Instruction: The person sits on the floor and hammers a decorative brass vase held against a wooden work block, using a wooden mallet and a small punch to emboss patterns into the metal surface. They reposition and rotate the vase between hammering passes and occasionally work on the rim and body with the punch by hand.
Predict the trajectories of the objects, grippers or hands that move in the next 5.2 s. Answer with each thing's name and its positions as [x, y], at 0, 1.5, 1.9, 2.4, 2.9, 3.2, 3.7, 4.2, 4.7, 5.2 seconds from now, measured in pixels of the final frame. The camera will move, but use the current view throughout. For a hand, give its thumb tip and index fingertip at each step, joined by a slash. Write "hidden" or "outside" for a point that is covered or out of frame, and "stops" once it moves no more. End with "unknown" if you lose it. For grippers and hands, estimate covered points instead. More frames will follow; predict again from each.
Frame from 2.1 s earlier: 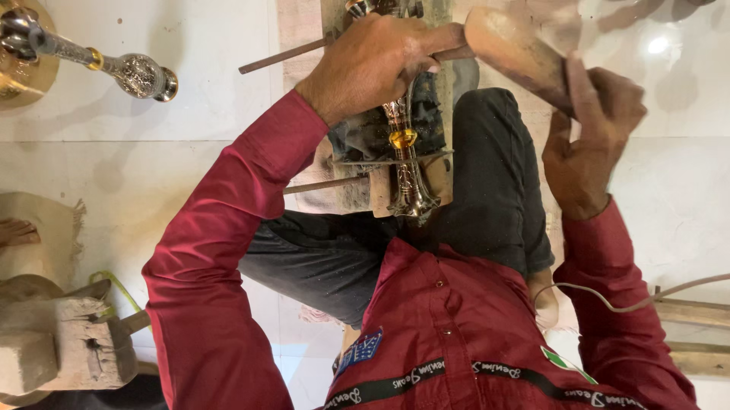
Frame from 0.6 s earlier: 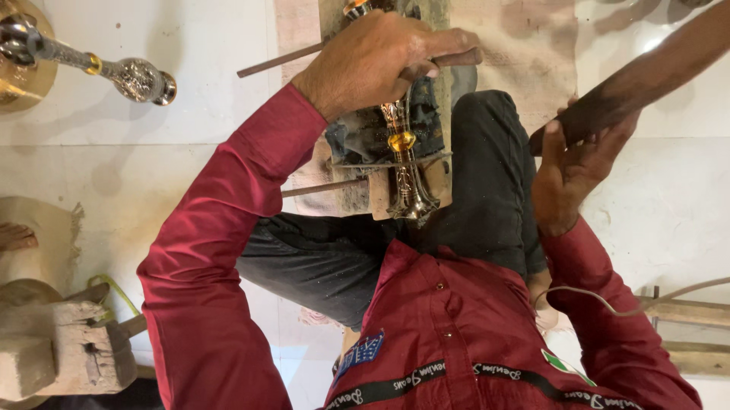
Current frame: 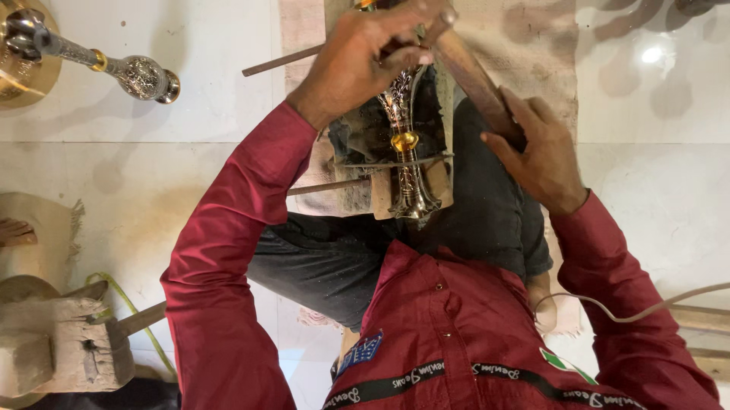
wooden mallet stick: [477, 82] [514, 28] [578, 30] [516, 28] [537, 39] [593, 34] [618, 41] [475, 72] [503, 54] [557, 24]
small metal punch: [431, 34] [437, 41] [442, 40] [444, 39] [447, 40] [447, 40] [446, 44] [425, 7] [441, 27] [442, 26]
left hand: [430, 55]/[443, 16] [432, 58]/[459, 7] [439, 49]/[464, 3] [431, 54]/[457, 10] [430, 52]/[467, 7] [435, 57]/[467, 18] [439, 60]/[470, 11] [420, 33]/[412, 29] [437, 49]/outside [436, 47]/outside
right hand: [486, 140]/[506, 89] [561, 85]/[558, 30] [551, 78]/[576, 20] [563, 81]/[562, 36] [566, 88]/[572, 41] [549, 87]/[601, 25] [554, 93]/[611, 41] [493, 129]/[509, 77] [519, 104]/[533, 54] [560, 64]/[585, 2]

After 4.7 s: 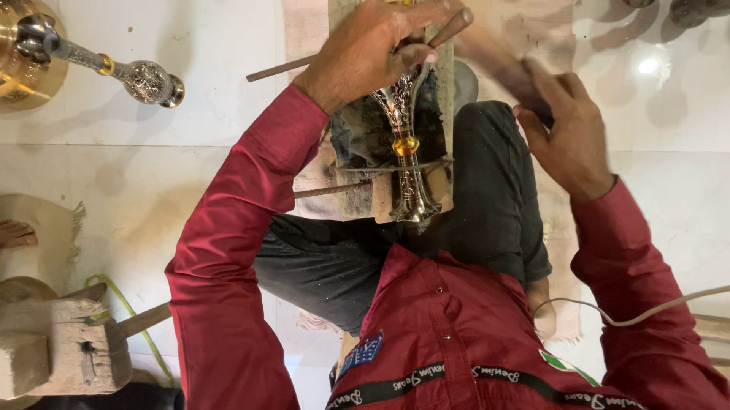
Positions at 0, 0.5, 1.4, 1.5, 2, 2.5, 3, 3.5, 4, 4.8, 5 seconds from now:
wooden mallet stick: [502, 64] [554, 35] [542, 32] [584, 40] [564, 45] [535, 41] [565, 44] [518, 56] [483, 59] [481, 8] [472, 9]
small metal punch: [441, 36] [443, 36] [449, 32] [448, 34] [451, 34] [452, 34] [452, 37] [448, 32] [410, 20] [410, 28] [411, 28]
left hand: [438, 58]/[453, 10] [437, 56]/[458, 6] [439, 47]/[462, 1] [440, 50]/[460, 2] [444, 52]/[462, 3] [444, 53]/[470, 3] [438, 54]/[465, 6] [432, 50]/[452, 16] [414, 50]/[415, 3] [412, 49]/[408, 7] [412, 51]/[409, 5]
right hand: [517, 112]/[532, 64] [558, 73]/[581, 14] [559, 73]/[569, 12] [552, 71]/[598, 3] [551, 86]/[572, 36] [563, 92]/[573, 40] [553, 90]/[588, 35] [538, 109]/[551, 59] [502, 115]/[518, 60] [553, 39]/outside [553, 33]/outside

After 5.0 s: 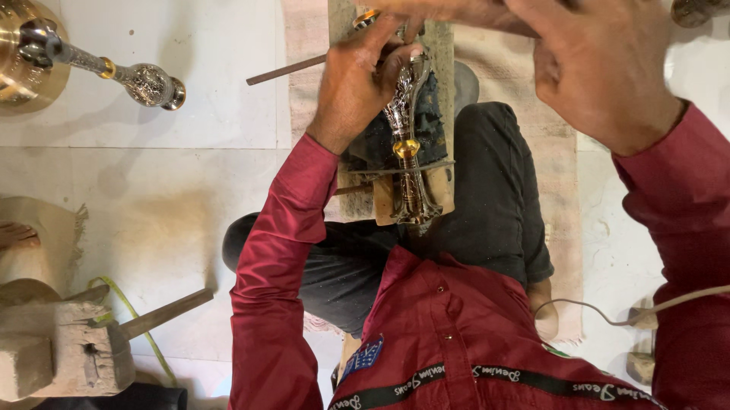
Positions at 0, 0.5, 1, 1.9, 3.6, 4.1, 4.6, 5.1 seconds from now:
wooden mallet stick: [473, 10] [484, 10] [499, 19] [473, 85] [396, 57] [391, 55] [391, 51] [386, 45]
small metal punch: [412, 30] [416, 25] [415, 24] [445, 41] hidden hidden hidden hidden
left hand: [413, 53]/[409, 6] [416, 49]/outside [410, 46]/outside [432, 60]/[452, 16] [382, 81]/[372, 65] [384, 85]/[380, 70] [387, 86]/[383, 69] [385, 83]/[384, 60]
right hand: [554, 34]/outside [550, 38]/outside [548, 56]/outside [494, 140]/[498, 84] [479, 36]/[455, 14] [477, 35]/[460, 7] [471, 35]/[461, 5] [467, 45]/[471, 13]

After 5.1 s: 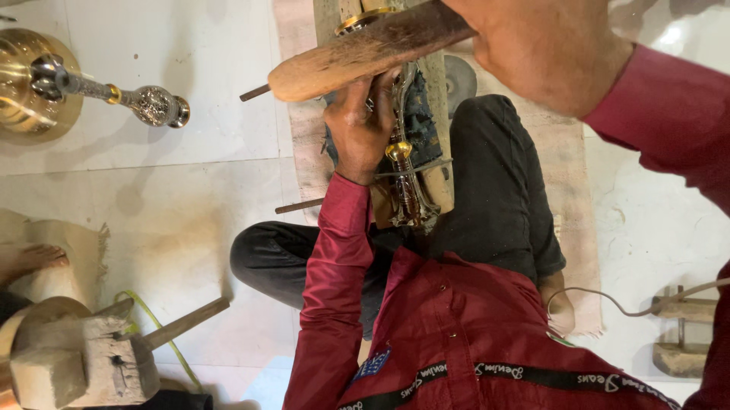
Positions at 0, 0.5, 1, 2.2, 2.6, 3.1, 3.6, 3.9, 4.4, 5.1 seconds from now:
wooden mallet stick: [376, 47] [377, 38] [450, 24] [421, 2] [419, 1] outside outside outside outside [463, 7]
small metal punch: hidden hidden [335, 65] [391, 38] [394, 35] [398, 28] [399, 28] [400, 28] [401, 30] [392, 29]
left hand: [380, 84]/[376, 62] [386, 72]/[383, 52] [354, 57]/[346, 49] [401, 60]/[393, 27] [406, 53]/[397, 15] [405, 50]/[396, 11] [408, 52]/[398, 3] [407, 53]/[396, 4] [407, 53]/[396, 2] [404, 51]/[391, 4]
right hand: [458, 39]/[459, 7] [473, 26]/outside [499, 58]/[518, 33] [519, 13]/outside [518, 11]/outside [522, 5]/[536, 2] [509, 8]/outside outside/[512, 8] [495, 11]/[511, 8] [517, 28]/outside

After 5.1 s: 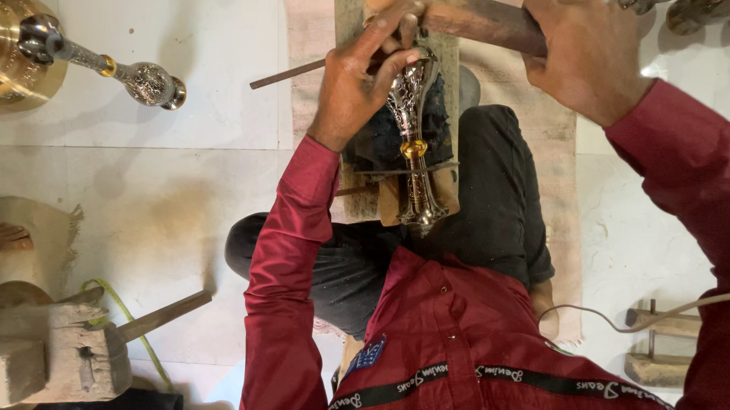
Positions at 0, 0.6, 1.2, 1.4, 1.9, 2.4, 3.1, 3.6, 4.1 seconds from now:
wooden mallet stick: [473, 19] [541, 6] [482, 5] [476, 14] [481, 17] outside [384, 5] [463, 7] [457, 34]
small metal punch: [407, 32] [411, 31] [411, 30] [410, 32] [356, 125] [414, 165] [393, 170] [371, 75] [388, 73]
left hand: [416, 55]/[409, 7] [415, 56]/[407, 8] [415, 53]/[413, 3] [409, 57]/[406, 12] [364, 126]/[334, 101] [427, 165]/[411, 153] [402, 171]/[379, 155] [389, 83]/[367, 59] [398, 77]/[377, 53]
right hand: [523, 45]/[530, 17] [521, 19]/[533, 15] [522, 25]/[548, 25] [532, 40]/[544, 18] [450, 47]/[461, 44] [389, 8]/[385, 8] [367, 19]/outside [478, 50]/[502, 30] [535, 39]/[537, 16]

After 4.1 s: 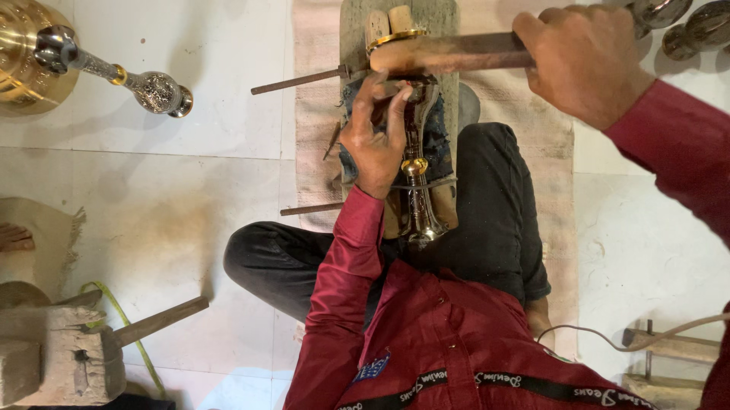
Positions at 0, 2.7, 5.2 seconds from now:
wooden mallet stick: [459, 52] hidden [383, 70]
small metal punch: [390, 89] [389, 93] [383, 104]
left hand: [400, 93]/[380, 70] [413, 87]/[407, 53] [400, 94]/[386, 76]

